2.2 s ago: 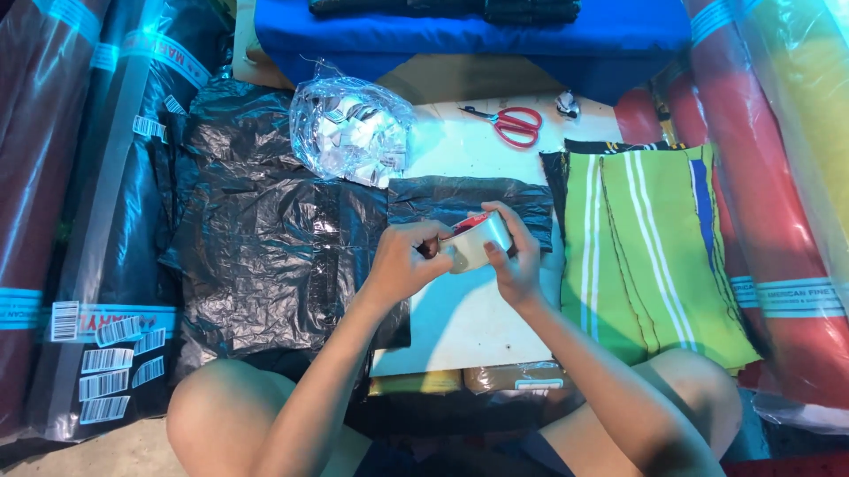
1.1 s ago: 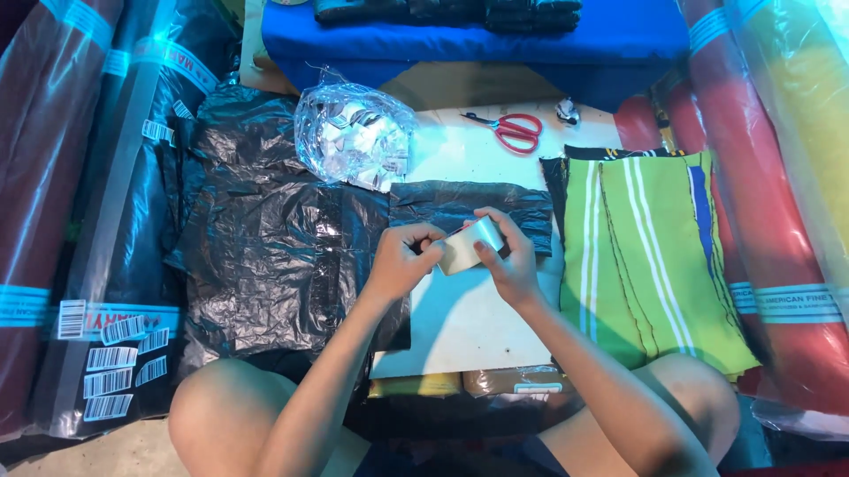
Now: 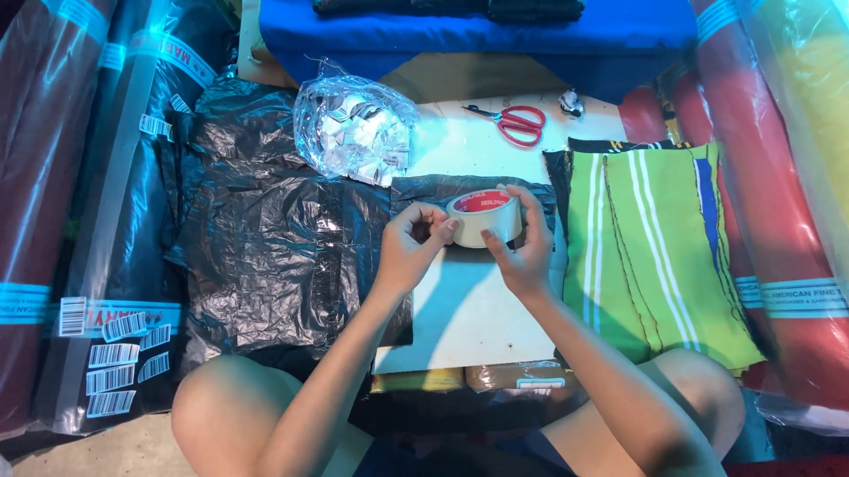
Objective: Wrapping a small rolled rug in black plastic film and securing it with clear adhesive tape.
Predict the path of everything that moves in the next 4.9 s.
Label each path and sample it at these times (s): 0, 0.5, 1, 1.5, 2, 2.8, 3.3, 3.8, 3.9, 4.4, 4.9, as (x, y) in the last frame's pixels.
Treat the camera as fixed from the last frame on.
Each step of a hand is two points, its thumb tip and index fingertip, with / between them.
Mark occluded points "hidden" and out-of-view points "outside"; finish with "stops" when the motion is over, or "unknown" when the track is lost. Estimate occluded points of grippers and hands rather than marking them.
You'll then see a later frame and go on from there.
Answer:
roll of clear tape with red core: (483, 217) (484, 217) (484, 218) (482, 211) (483, 215) (491, 211) (487, 212) (499, 212) (503, 212) (487, 208) (488, 209)
left hand: (455, 222)/(447, 222) (443, 223)/(447, 221) (434, 212)/(444, 218) (444, 216)/(445, 211) (442, 218)/(448, 219) (452, 217)/(452, 205) (453, 220)/(454, 214) (447, 218)/(455, 222) (446, 216)/(457, 221) (426, 209)/(434, 199) (438, 212)/(443, 205)
right hand: (479, 226)/(505, 187) (466, 231)/(507, 189) (470, 234)/(507, 191) (462, 225)/(506, 184) (463, 232)/(506, 189) (479, 225)/(519, 188) (472, 227)/(515, 189) (523, 210)/(522, 183) (540, 196)/(518, 181) (522, 198)/(505, 192) (520, 194)/(506, 183)

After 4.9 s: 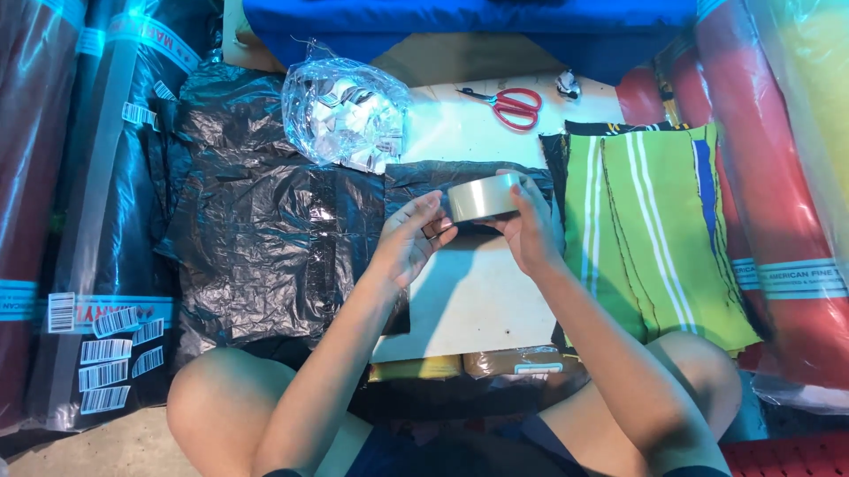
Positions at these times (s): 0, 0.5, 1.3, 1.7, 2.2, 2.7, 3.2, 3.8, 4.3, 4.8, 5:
roll of clear tape with red core: (484, 197) (481, 206) (492, 214) (488, 210) (472, 198) (466, 161) (467, 192) (451, 186) (447, 180) (444, 183) (443, 186)
red-handled scissors: (504, 106) (504, 106) (504, 106) (504, 106) (504, 106) (502, 110) (510, 125) (504, 224) (470, 229) (460, 232) (460, 232)
left hand: (433, 201)/(438, 195) (440, 212)/(435, 214) (443, 219)/(434, 224) (435, 213)/(427, 219) (432, 211)/(424, 215) (433, 204)/(422, 207) (430, 204)/(420, 209) (409, 191)/(401, 199) stops
right hand: (516, 181)/(502, 171) (513, 183)/(494, 169) (515, 188)/(506, 171) (519, 177)/(495, 178) (524, 141)/(516, 137) (516, 135)/(517, 128) (522, 140)/(533, 130) (508, 248)/(489, 237) (483, 222)/(455, 241) (465, 226)/(452, 243) (464, 227)/(452, 245)

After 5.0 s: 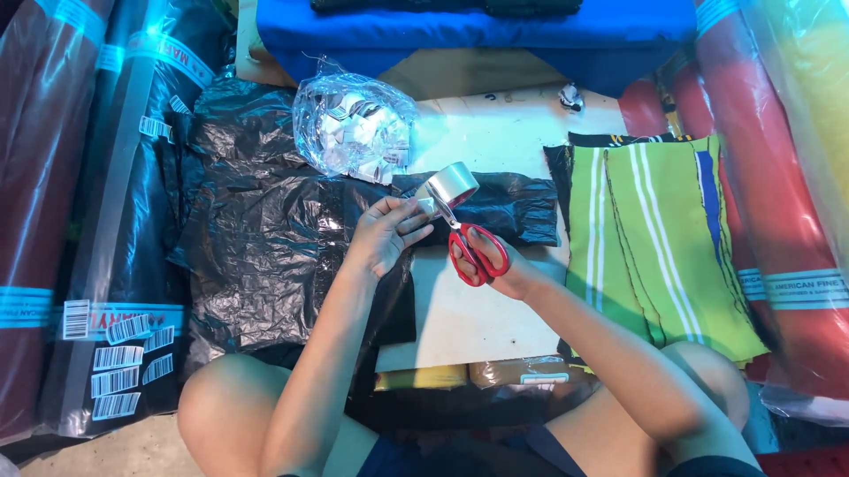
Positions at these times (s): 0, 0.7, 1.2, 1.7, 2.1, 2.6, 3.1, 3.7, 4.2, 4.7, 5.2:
roll of clear tape with red core: (451, 186) (451, 187) (451, 189) (469, 186) stops
red-handled scissors: (464, 235) (462, 235) (461, 236) (481, 212) (513, 158) (500, 159) stops
small rolled rug in black plastic: (488, 207) (488, 207) (488, 207) (488, 207) (488, 207) (488, 207) (457, 221) (461, 230) (463, 247) (454, 233) (477, 234)
strip of clear tape: hidden hidden hidden (426, 204) hidden hidden hidden (450, 210) (436, 218) (421, 226) (403, 235)
left hand: (413, 198)/(405, 204) (416, 201)/(408, 205) (418, 202)/(409, 206) (419, 205)/(419, 206) (438, 230)/(439, 222) (445, 233)/(448, 225) (466, 216)/(461, 201) (457, 215)/(453, 200) (469, 226)/(461, 214) (471, 234)/(454, 197) (449, 198)/(443, 190)
right hand: (467, 231)/(455, 248) (466, 233)/(457, 247) (466, 234)/(456, 250) (477, 210)/(469, 226) (511, 181)/(520, 168) (483, 192)/(484, 177) (464, 233)/(470, 214) (473, 204)/(474, 188) (477, 210)/(479, 180) (456, 190)/(458, 185) (407, 243)/(414, 241)

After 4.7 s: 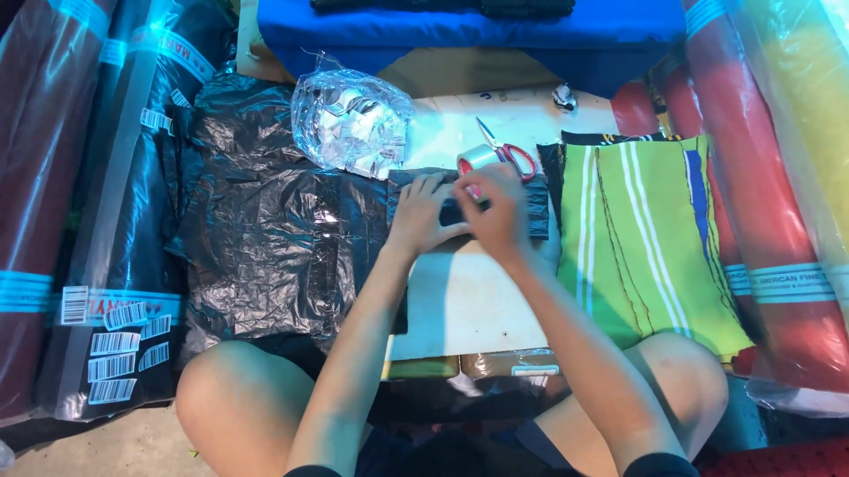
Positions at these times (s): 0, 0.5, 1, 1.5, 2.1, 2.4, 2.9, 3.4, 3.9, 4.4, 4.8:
roll of clear tape with red core: (480, 167) (480, 167) (476, 168) (449, 119) stops
red-handled scissors: (505, 154) (505, 154) (505, 154) (488, 137) (505, 128) stops
small rolled rug in black plastic: (458, 211) (484, 211) (459, 208) (460, 202) (469, 206) (467, 206) (466, 207) (469, 206) (464, 203) (473, 196) (475, 199)
strip of clear tape: (421, 219) (403, 227) (410, 237) (418, 238) (417, 239) (419, 237) (424, 230) (404, 234) (408, 234) (429, 213) (431, 197)
left hand: (469, 228)/(453, 192) (448, 193)/(442, 185) (457, 214)/(449, 192) (458, 213)/(453, 200) (454, 205)/(451, 200) (454, 207)/(448, 204) (454, 204)/(447, 202) (444, 199)/(432, 200) (447, 199)/(431, 201) (452, 175)/(447, 164) (447, 178)/(449, 169)
right hand: (456, 182)/(457, 178) (407, 235)/(414, 233) (463, 186)/(490, 147) (476, 139)/(497, 135) (494, 202)/(496, 195) (479, 203)/(491, 202) (481, 204)/(490, 190) (464, 217)/(479, 200) (475, 210)/(473, 180) (448, 224)/(462, 198) (452, 225)/(464, 204)

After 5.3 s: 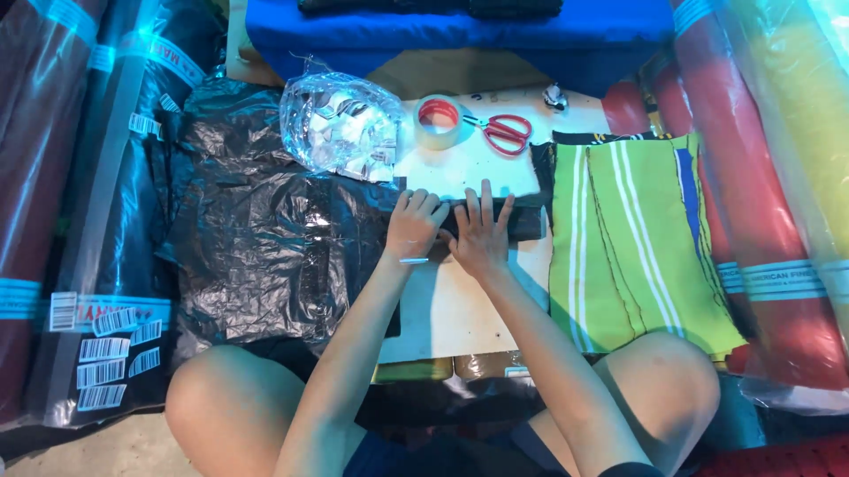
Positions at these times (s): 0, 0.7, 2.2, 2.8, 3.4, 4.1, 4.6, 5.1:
strip of clear tape: (414, 260) (391, 266) (402, 276) (403, 270) (401, 265) stops
left hand: (442, 212)/(447, 207) (428, 228)/(425, 222) (447, 242)/(418, 201) stops
right hand: (450, 236)/(460, 211) (469, 227)/(460, 217) (466, 240)/(494, 203) (466, 242)/(497, 204) (469, 239)/(500, 204) (458, 234)/(478, 194) (450, 252)/(488, 204) (449, 259)/(468, 208)

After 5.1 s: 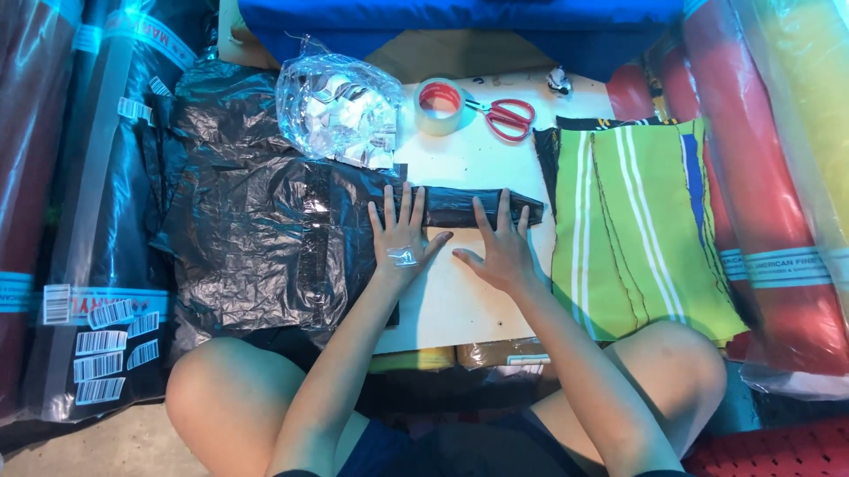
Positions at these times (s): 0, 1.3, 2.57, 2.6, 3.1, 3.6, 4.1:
strip of clear tape: (401, 254) hidden (476, 197) (476, 198) (470, 197) hidden hidden
left hand: (450, 232)/(422, 189) (449, 230)/(463, 201) (455, 236)/(459, 203) (455, 237)/(459, 204) (457, 240)/(453, 208) (458, 240)/(452, 209) (455, 213)/(450, 204)
right hand: (454, 249)/(474, 197) (412, 271)/(414, 255) (470, 198)/(475, 201) (476, 196)/(481, 199) (466, 204)/(470, 206) (465, 214)/(465, 211) (466, 213)/(470, 205)

